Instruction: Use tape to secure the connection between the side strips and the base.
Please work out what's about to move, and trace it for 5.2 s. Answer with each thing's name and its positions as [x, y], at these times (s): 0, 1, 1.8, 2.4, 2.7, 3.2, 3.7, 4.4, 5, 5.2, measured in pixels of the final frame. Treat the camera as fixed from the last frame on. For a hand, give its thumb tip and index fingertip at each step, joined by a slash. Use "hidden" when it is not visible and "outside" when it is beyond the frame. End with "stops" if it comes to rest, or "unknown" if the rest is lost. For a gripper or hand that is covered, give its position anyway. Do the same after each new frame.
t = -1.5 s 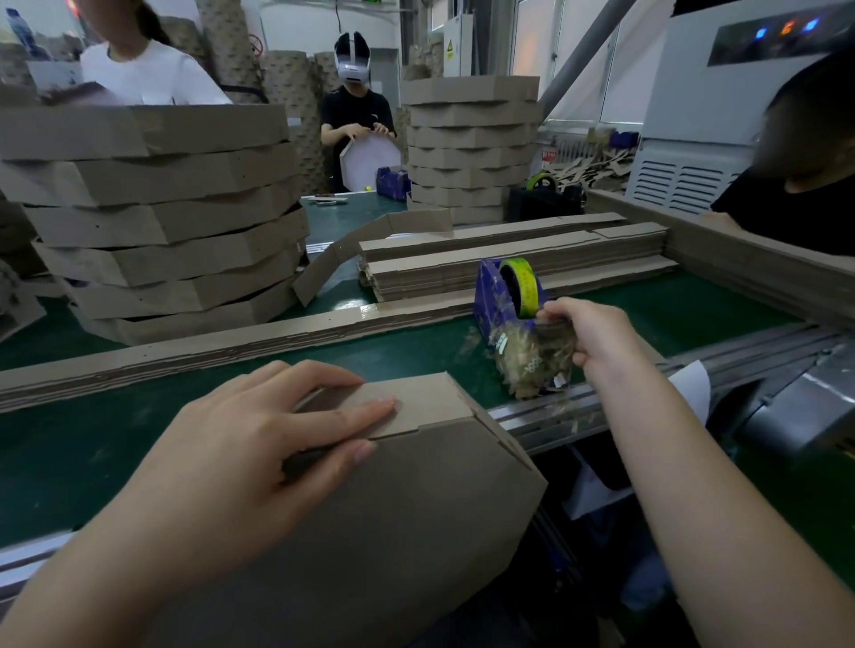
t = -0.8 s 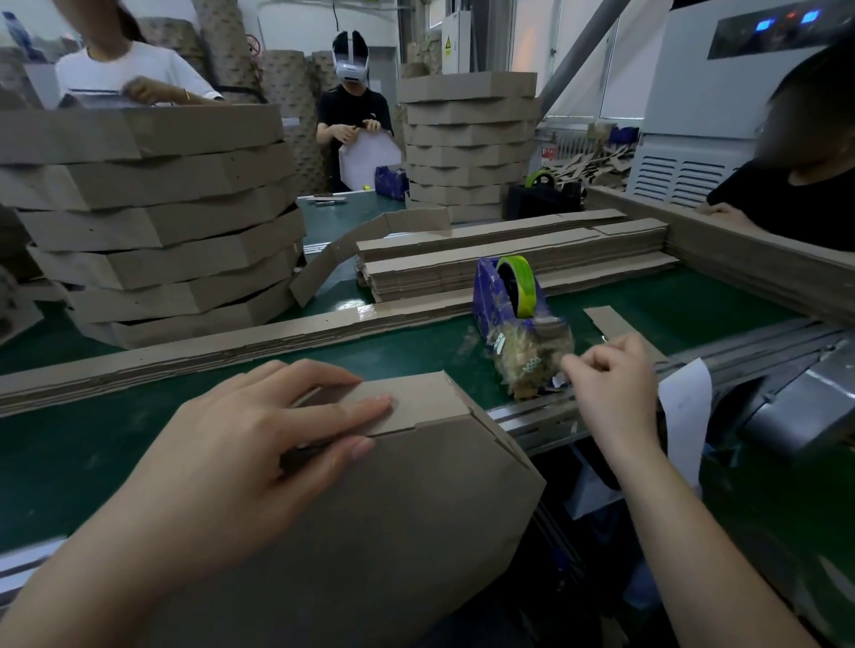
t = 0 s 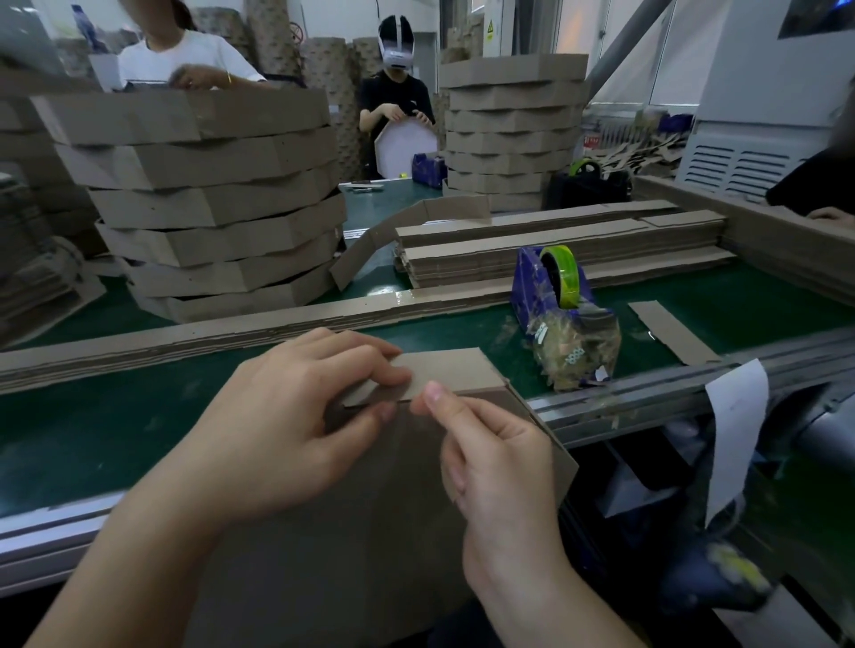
octagonal cardboard box: [361, 508] [361, 514] [381, 516] [402, 504] [393, 501] [397, 497] [398, 495] [383, 505] stops
piece of clear tape: [407, 398] [414, 429] [393, 393] [393, 400] [395, 397] hidden hidden hidden hidden hidden
piece of clear tape: hidden hidden hidden hidden hidden hidden [599, 342] [454, 364] [465, 379] [460, 380]
left hand: [394, 404]/[408, 388] [444, 382]/[423, 388] [405, 459]/[413, 373] [447, 419]/[442, 375] [464, 405]/[455, 376] [451, 405]/[450, 369] [457, 398]/[451, 371] [454, 411]/[431, 372] [435, 410]/[463, 388] [439, 416]/[449, 400]
right hand: [421, 386]/[406, 417] [412, 425]/[401, 437] [525, 333]/[512, 338] [455, 342]/[461, 389] [602, 277]/[600, 283] [582, 295]/[584, 306] [600, 354]/[616, 376] [454, 364]/[473, 382] [461, 370]/[485, 397] [454, 377]/[486, 407]

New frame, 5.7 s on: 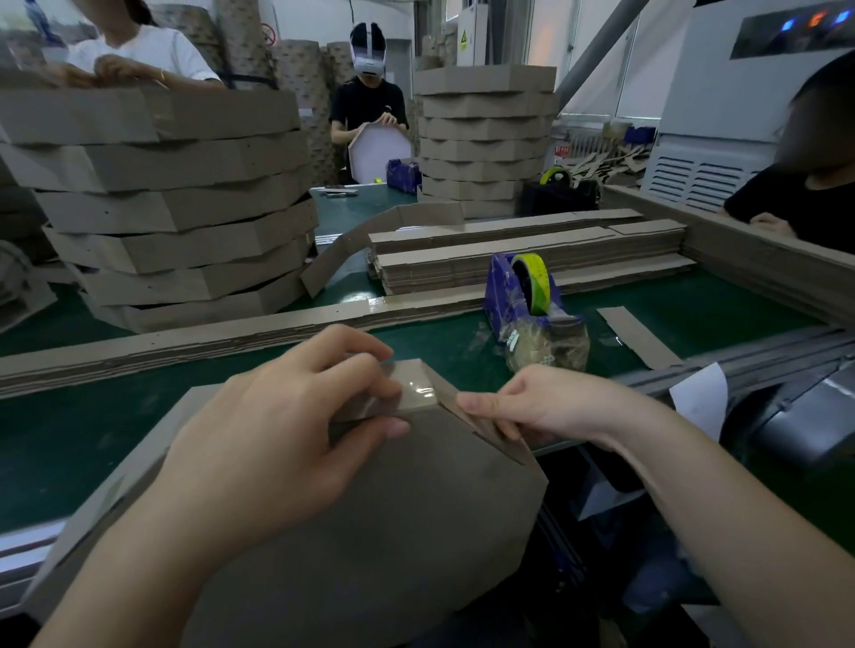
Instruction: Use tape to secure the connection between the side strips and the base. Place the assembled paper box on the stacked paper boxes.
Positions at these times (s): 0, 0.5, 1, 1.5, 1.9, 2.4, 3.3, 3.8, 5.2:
octagonal cardboard box: [354, 528] [356, 513] [355, 510] [350, 509] [342, 518] [335, 521] [347, 522] [352, 515] outside
piece of clear tape: [425, 394] [442, 395] [435, 394] [420, 389] [415, 390] hidden hidden hidden hidden
piece of clear tape: hidden hidden hidden [584, 376] [421, 307] [413, 375] [420, 388] [417, 393] hidden
left hand: [410, 419]/[391, 417] [404, 418]/[432, 388] [401, 417]/[424, 389] [397, 418]/[415, 389] [407, 416]/[379, 397] [405, 425]/[372, 404] [403, 422]/[407, 398] [405, 432]/[379, 421] unknown
right hand: [450, 404]/[519, 442] [579, 300]/[571, 319] [559, 295]/[559, 298] [595, 370]/[604, 392] [430, 319]/[435, 346] [415, 365]/[436, 388] [416, 381]/[449, 412] [414, 340]/[400, 359] unknown

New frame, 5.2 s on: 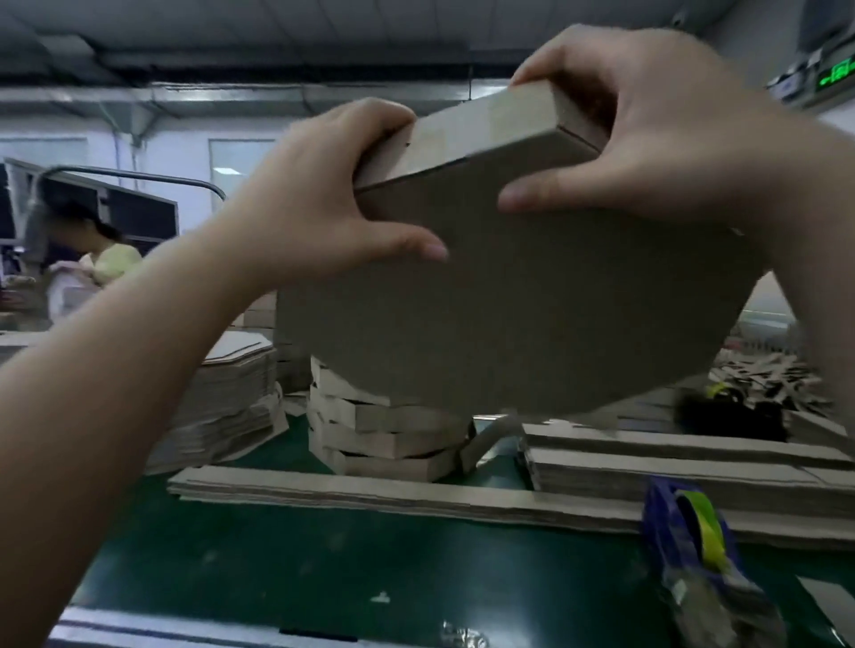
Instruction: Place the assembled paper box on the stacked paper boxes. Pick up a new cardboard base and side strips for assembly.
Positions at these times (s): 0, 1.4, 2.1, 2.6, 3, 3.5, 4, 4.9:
octagonal cardboard box: [508, 274] [398, 288] [400, 299] stops
flat octagonal cardboard base: [220, 346] [220, 346] [220, 346] [220, 346] [175, 338] [174, 346] [214, 335] [427, 614]
left hand: [458, 248]/[417, 125] [338, 309]/[350, 292] [340, 315]/[348, 289] [280, 360]/[280, 324] [200, 378]/[193, 349] [199, 383]/[207, 371] [218, 377]/[221, 357] [354, 419]/[336, 412]
right hand: [489, 203]/[495, 91] [397, 303]/[383, 279] [369, 314]/[366, 276] [364, 321]/[365, 284] [361, 320]/[361, 283] [362, 321]/[364, 282] [312, 297]/[298, 310] [564, 540]/[556, 505]

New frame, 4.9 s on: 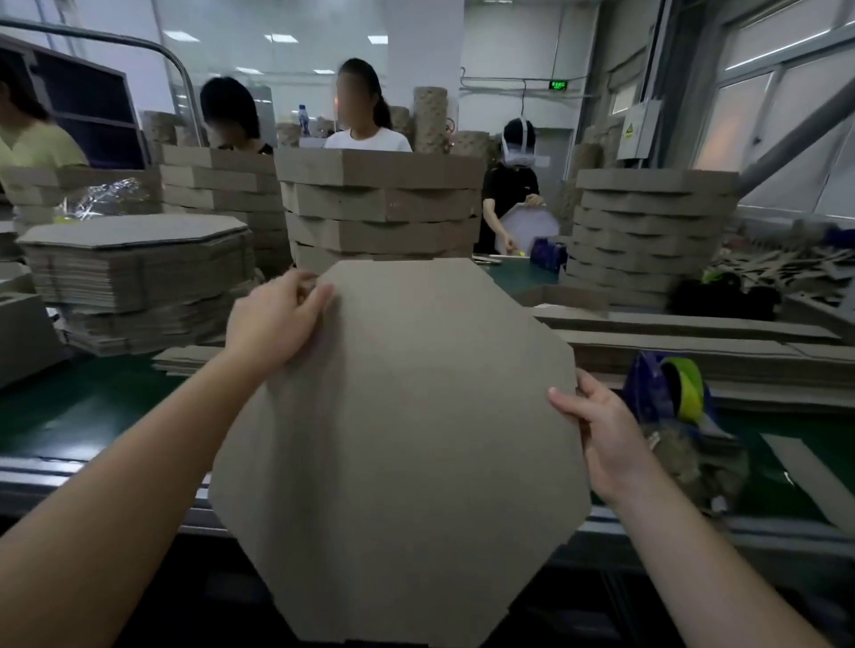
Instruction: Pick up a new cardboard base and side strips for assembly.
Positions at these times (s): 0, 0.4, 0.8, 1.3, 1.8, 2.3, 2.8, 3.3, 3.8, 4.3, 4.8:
flat octagonal cardboard base: [401, 448] [430, 513] [443, 526] [441, 435] [434, 425] [466, 375] stops
long creased cardboard strip: [194, 355] [194, 355] [194, 355] [446, 350] [444, 331] [456, 293] [471, 264] [477, 241] [457, 232] [445, 168] [410, 156]
left hand: [328, 283]/[310, 279] [395, 344]/[382, 349] [429, 405]/[404, 423] [445, 408]/[432, 421] [447, 398]/[427, 429] [421, 321]/[443, 338] [407, 279]/[417, 279] [407, 254]/[414, 254] [367, 235]/[371, 224] [340, 166]/[345, 150] [314, 106]/[316, 89]
right hand: [544, 393]/[539, 363] [511, 370]/[537, 326] [465, 410]/[465, 424] [466, 383]/[478, 355] [473, 366]/[484, 344] [481, 339]/[492, 319] [504, 315]/[511, 324] [604, 350]/[589, 350] [579, 343]/[578, 336] [573, 286]/[569, 296] [546, 236]/[543, 242]

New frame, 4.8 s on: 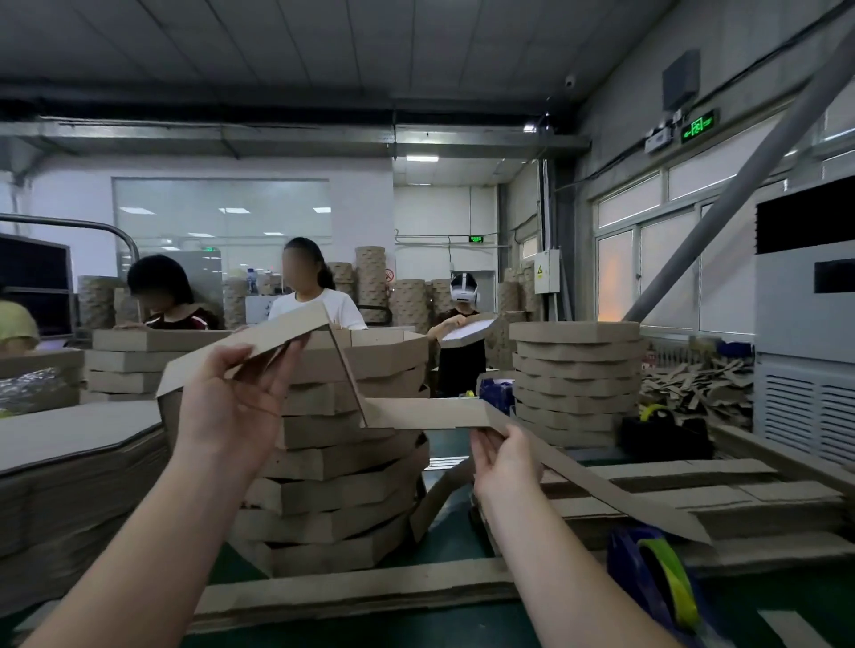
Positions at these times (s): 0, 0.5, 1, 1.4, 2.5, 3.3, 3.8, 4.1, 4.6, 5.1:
long creased cardboard strip: [363, 412] [361, 363] [595, 422] outside outside outside outside outside [611, 596] [571, 610]
left hand: [263, 347]/[266, 329] [199, 278]/[191, 263] [344, 298]/[359, 275] [613, 513]/[613, 468] outside unknown
right hand: [498, 425]/[496, 428] [511, 292]/[502, 297] [800, 146]/[767, 181] outside outside outside outside/[691, 631] outside/[678, 627] outside/[583, 564] outside/[532, 565]

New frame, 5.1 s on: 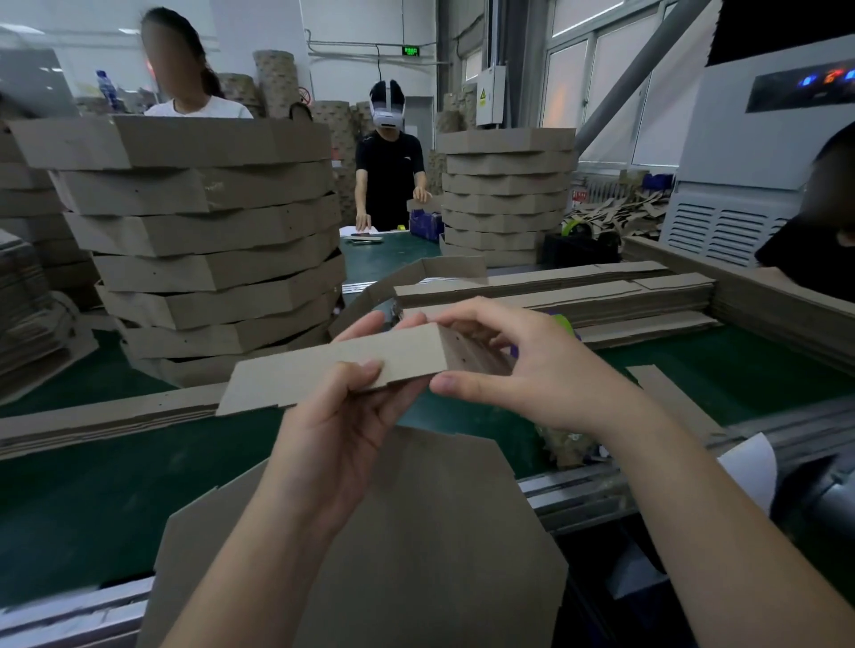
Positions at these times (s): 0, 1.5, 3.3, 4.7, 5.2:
long creased cardboard strip: [180, 401] [339, 376] [322, 364] hidden [154, 257]
left hand: [383, 363]/[390, 316] [244, 410]/[272, 407] [110, 289]/[119, 286] unknown
right hand: [433, 380]/[421, 321] [376, 373]/[384, 359] [429, 363]/[425, 382] unknown

